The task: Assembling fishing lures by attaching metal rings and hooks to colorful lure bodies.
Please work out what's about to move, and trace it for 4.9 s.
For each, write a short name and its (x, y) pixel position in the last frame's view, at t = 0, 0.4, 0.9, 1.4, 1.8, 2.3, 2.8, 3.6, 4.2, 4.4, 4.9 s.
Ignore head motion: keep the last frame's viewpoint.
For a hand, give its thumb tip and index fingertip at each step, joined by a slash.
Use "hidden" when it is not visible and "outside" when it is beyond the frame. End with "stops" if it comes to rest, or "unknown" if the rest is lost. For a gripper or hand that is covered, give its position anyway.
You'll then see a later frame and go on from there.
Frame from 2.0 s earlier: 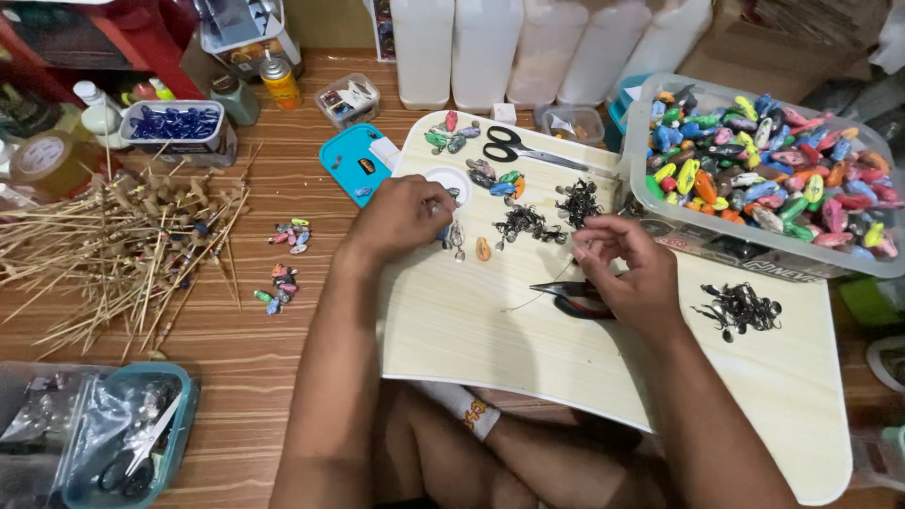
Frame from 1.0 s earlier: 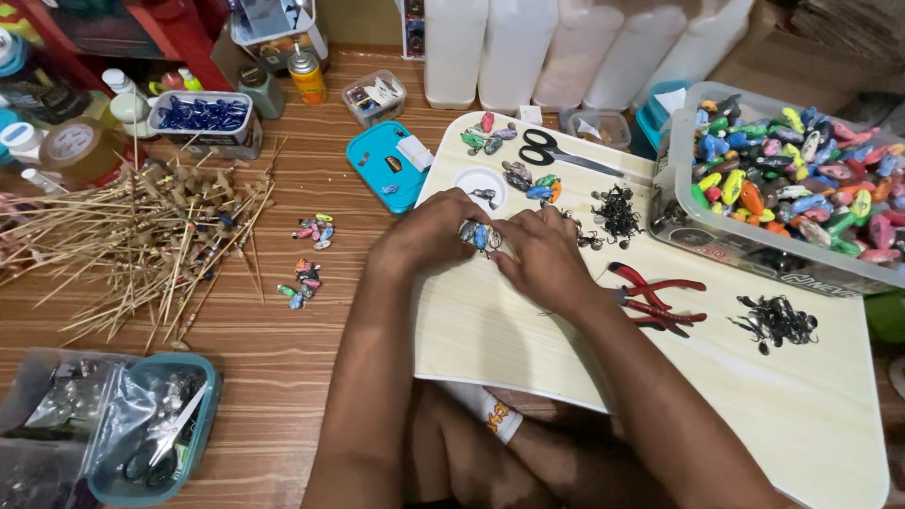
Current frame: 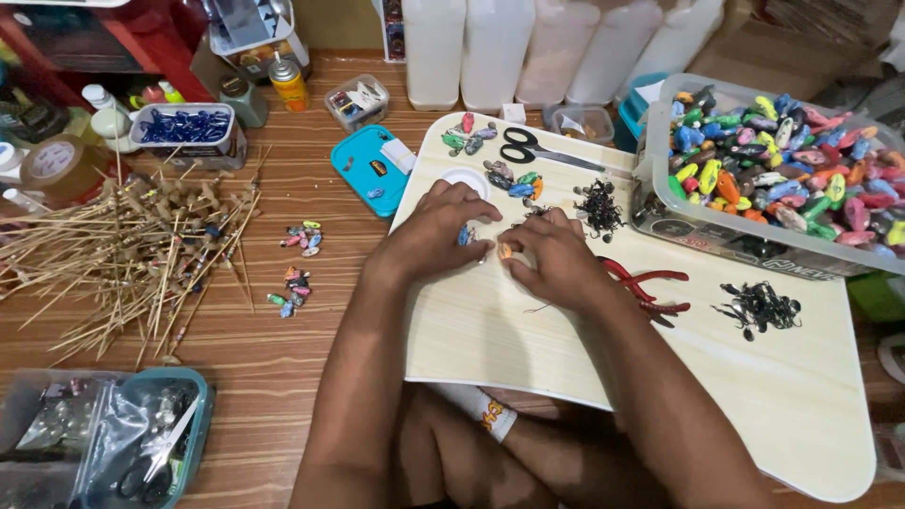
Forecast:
orange lure body: (505, 252) (517, 209) (556, 222) (585, 284) (562, 284) (534, 237) (519, 226) (533, 247) (603, 292) (600, 285) (594, 288)
black-handled scissors: (542, 151) (542, 151) (542, 151) (542, 151) (542, 151) (542, 151) (522, 141) (549, 119) (677, 297) (649, 301) (605, 276)
left hand: (482, 251)/(494, 221) (512, 215)/(522, 194) (556, 235)/(563, 205) (587, 299)/(587, 273) (573, 291)/(561, 274) (544, 242)/(532, 228) (506, 228)/(510, 215) (527, 237)/(526, 219) (595, 284)/(604, 254) (591, 276)/(592, 245) (589, 278)/(604, 243)
right hand: (511, 264)/(501, 241) (518, 229)/(525, 215) (633, 263)/(646, 243) (701, 314)/(706, 304) (737, 321)/(736, 313) (614, 231)/(615, 211) (519, 149)/(531, 142) (546, 124)/(554, 107) (673, 298)/(693, 302) (637, 310)/(650, 310) (621, 318)/(640, 308)

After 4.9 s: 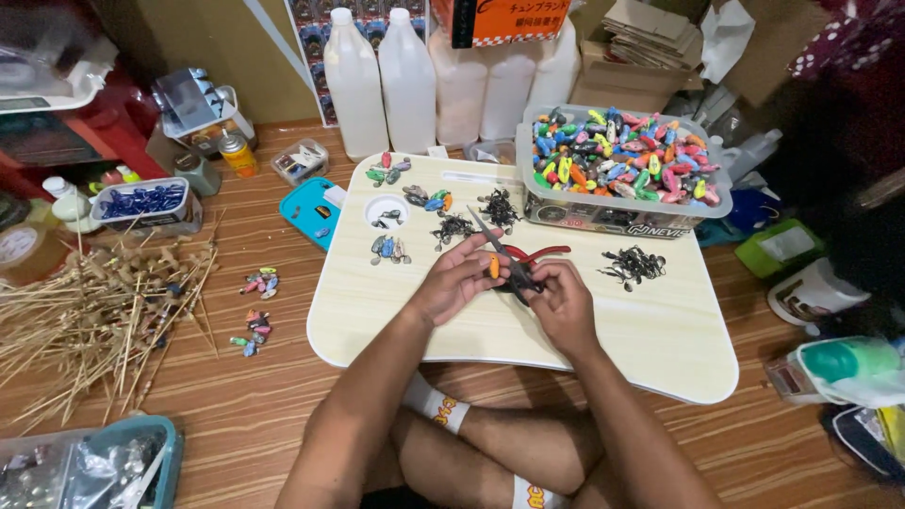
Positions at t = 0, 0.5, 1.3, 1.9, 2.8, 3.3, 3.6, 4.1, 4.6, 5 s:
orange lure body: (493, 266) (481, 231) (469, 215) stops
black-handled scissors: (506, 259) (535, 258) (511, 270) (502, 274) (502, 277) (504, 277) (505, 276) (519, 270) (515, 277) (516, 277)
left hand: (487, 257)/(498, 231) (468, 228)/(477, 212) (457, 212)/(463, 190) (455, 211)/(465, 194) (459, 213)/(469, 197) (459, 212)/(469, 197) (460, 213)/(469, 197) (457, 212)/(465, 195) (463, 218)/(473, 201) (463, 219)/(470, 201)
right hand: (524, 289)/(536, 279) (533, 281)/(529, 281) (522, 299)/(513, 314) (515, 301)/(510, 318) (507, 301)/(515, 317) (506, 300)/(516, 316) (507, 299)/(516, 315) (531, 296)/(528, 311) (532, 306)/(529, 320) (532, 306)/(530, 322)

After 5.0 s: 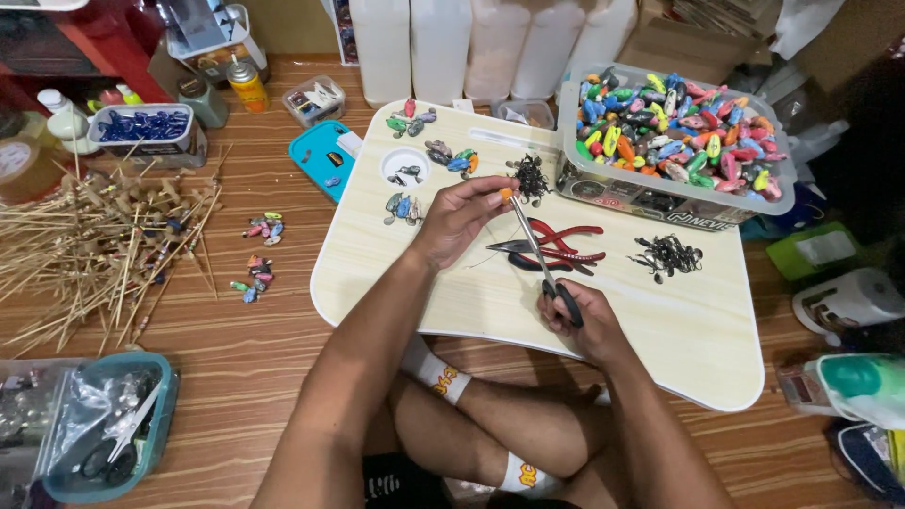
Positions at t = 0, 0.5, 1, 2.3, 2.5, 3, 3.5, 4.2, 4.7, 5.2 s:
orange lure body: (506, 195) (506, 203) (515, 219) (518, 244) (519, 244) (521, 242) (523, 219) (520, 218) (519, 220) (505, 219)
black-handled scissors: (544, 266) (550, 267) (547, 261) (549, 260) (548, 260) (550, 259) (582, 234) (578, 235) (579, 236) (613, 252)
left hand: (497, 197)/(506, 177) (499, 198)/(507, 182) (511, 215)/(515, 204) (518, 232)/(516, 217) (517, 231)/(516, 216) (517, 231)/(517, 217) (528, 234)/(523, 206) (524, 229)/(522, 207) (528, 233)/(523, 204) (505, 229)/(514, 216)
right hand: (558, 299)/(553, 315) (561, 298)/(558, 313) (548, 299)/(576, 291) (544, 296)/(573, 297) (544, 299)/(576, 299) (548, 298)/(577, 303) (572, 278)/(590, 278) (569, 280)/(585, 280) (568, 279)/(584, 280) (598, 286)/(619, 294)

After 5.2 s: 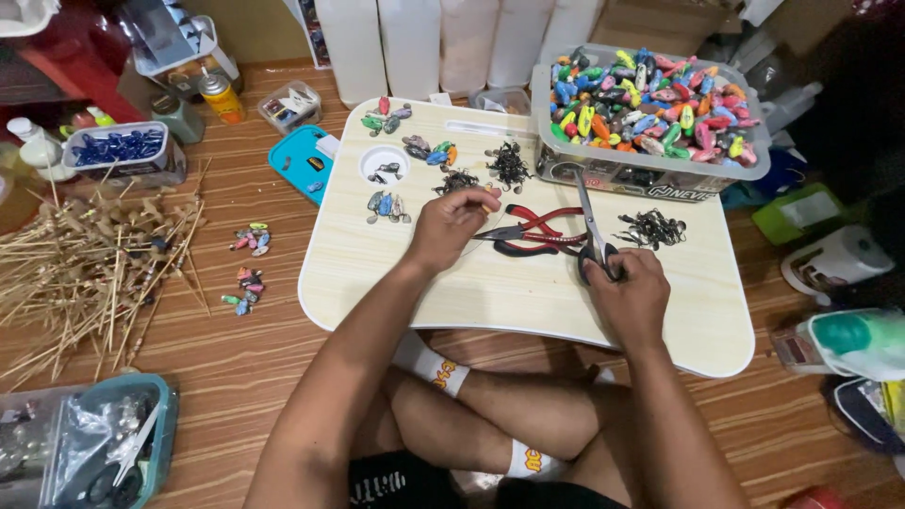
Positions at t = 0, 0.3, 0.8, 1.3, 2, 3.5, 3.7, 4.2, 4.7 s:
black-handled scissors: (591, 230) (605, 241) (608, 251) (543, 205) stops
red and black handled cutters: (546, 232) (546, 232) (546, 232) (546, 232) hidden (546, 241) (539, 233) (469, 117) (464, 131)
left hand: (489, 217)/(496, 203) (496, 228)/(492, 191) (503, 230)/(498, 196) (480, 201)/(478, 192) (473, 197)/(477, 194) (472, 193)/(480, 189) (475, 193)/(481, 188) (462, 187)/(475, 187) (471, 196)/(480, 197)
right hand: (586, 267)/(607, 273) (594, 271)/(618, 262) (596, 273)/(620, 265) (566, 223)/(573, 209) (524, 196)/(534, 201) (550, 259)/(543, 250) (539, 254)/(535, 248) (472, 133)/(467, 126) (480, 144)/(466, 134)

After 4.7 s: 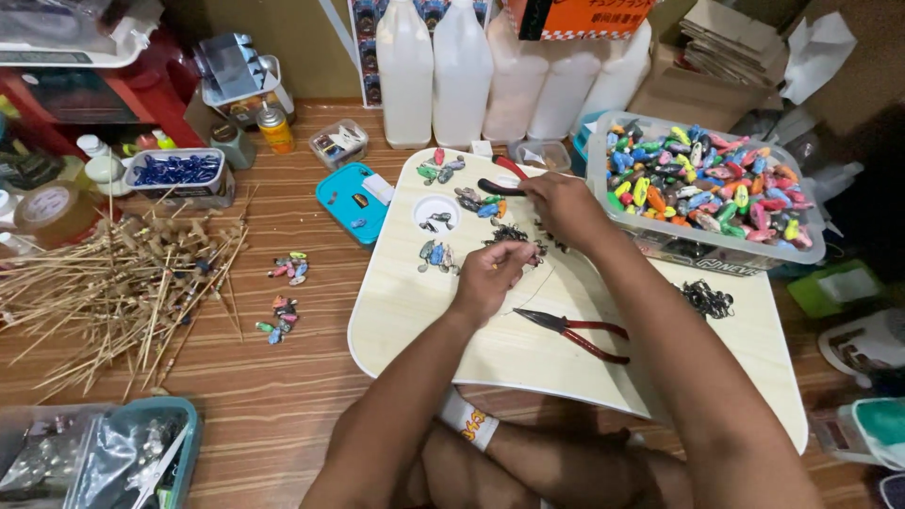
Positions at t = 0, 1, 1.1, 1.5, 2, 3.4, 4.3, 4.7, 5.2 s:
red and black handled cutters: (518, 184) (536, 189) stops
thin wire: (523, 303) (523, 303) (523, 303) (515, 311) (513, 313) (614, 243) (613, 252) (594, 244) (603, 245)
black hook with spinner blade: (537, 257) (549, 276) (550, 279) (539, 258) (533, 254) (586, 253) (595, 266) (588, 277) (590, 259)
left hand: (527, 250)/(534, 251) (545, 267)/(545, 258) (545, 268)/(545, 259) (530, 250)/(526, 252) (527, 244)/(513, 238) (590, 246)/(592, 232) (597, 257)/(603, 245) (600, 270)/(592, 232) (594, 256)/(590, 239)
right hand: (533, 199)/(521, 187) (569, 301)/(571, 287) (563, 302)/(561, 288) (532, 310)/(523, 307) (523, 316)/(525, 310) (705, 240)/(691, 233) (705, 251)/(690, 246) (606, 264)/(596, 263) (612, 251)/(610, 240)

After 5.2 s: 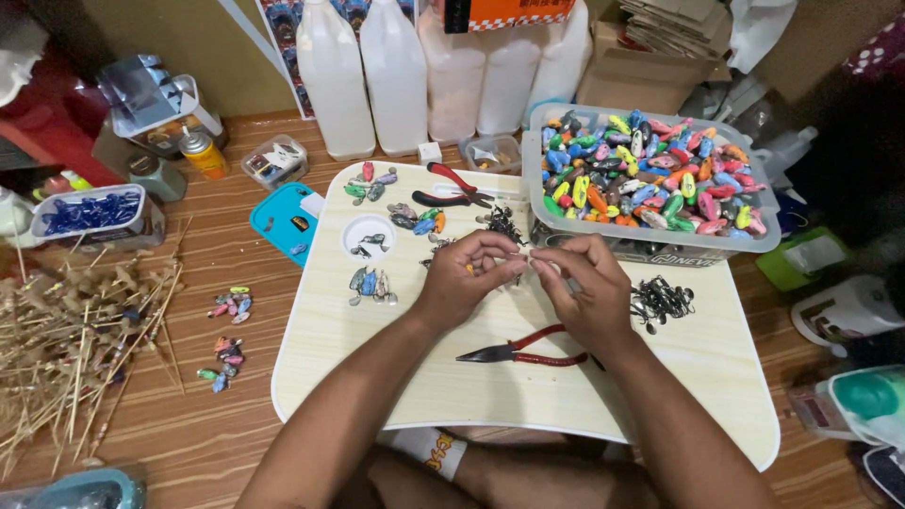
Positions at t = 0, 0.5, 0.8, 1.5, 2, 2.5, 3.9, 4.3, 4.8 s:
orange lure body: (470, 267) (474, 269) (473, 272) (464, 266) (475, 231) (514, 208) (519, 238) stops
thin wire: (529, 257) (527, 264) (522, 270) (535, 250) (547, 248) (534, 237) (526, 254) stops
black hook with spinner blade: (519, 273) (521, 276) (510, 291) (526, 281) (538, 274) (534, 288) hidden hidden hidden
left hand: (521, 269)/(517, 250) (508, 261)/(519, 269) (511, 270)/(520, 271) (504, 262)/(506, 256) (491, 239)/(473, 216) (500, 205)/(512, 184) (500, 229)/(520, 215) stops
right hand: (540, 262)/(536, 251) (540, 262)/(538, 258) (531, 275)/(530, 267) (561, 254)/(559, 249) (584, 237)/(583, 235) (540, 236)/(539, 227) (529, 260)/(534, 247) stops

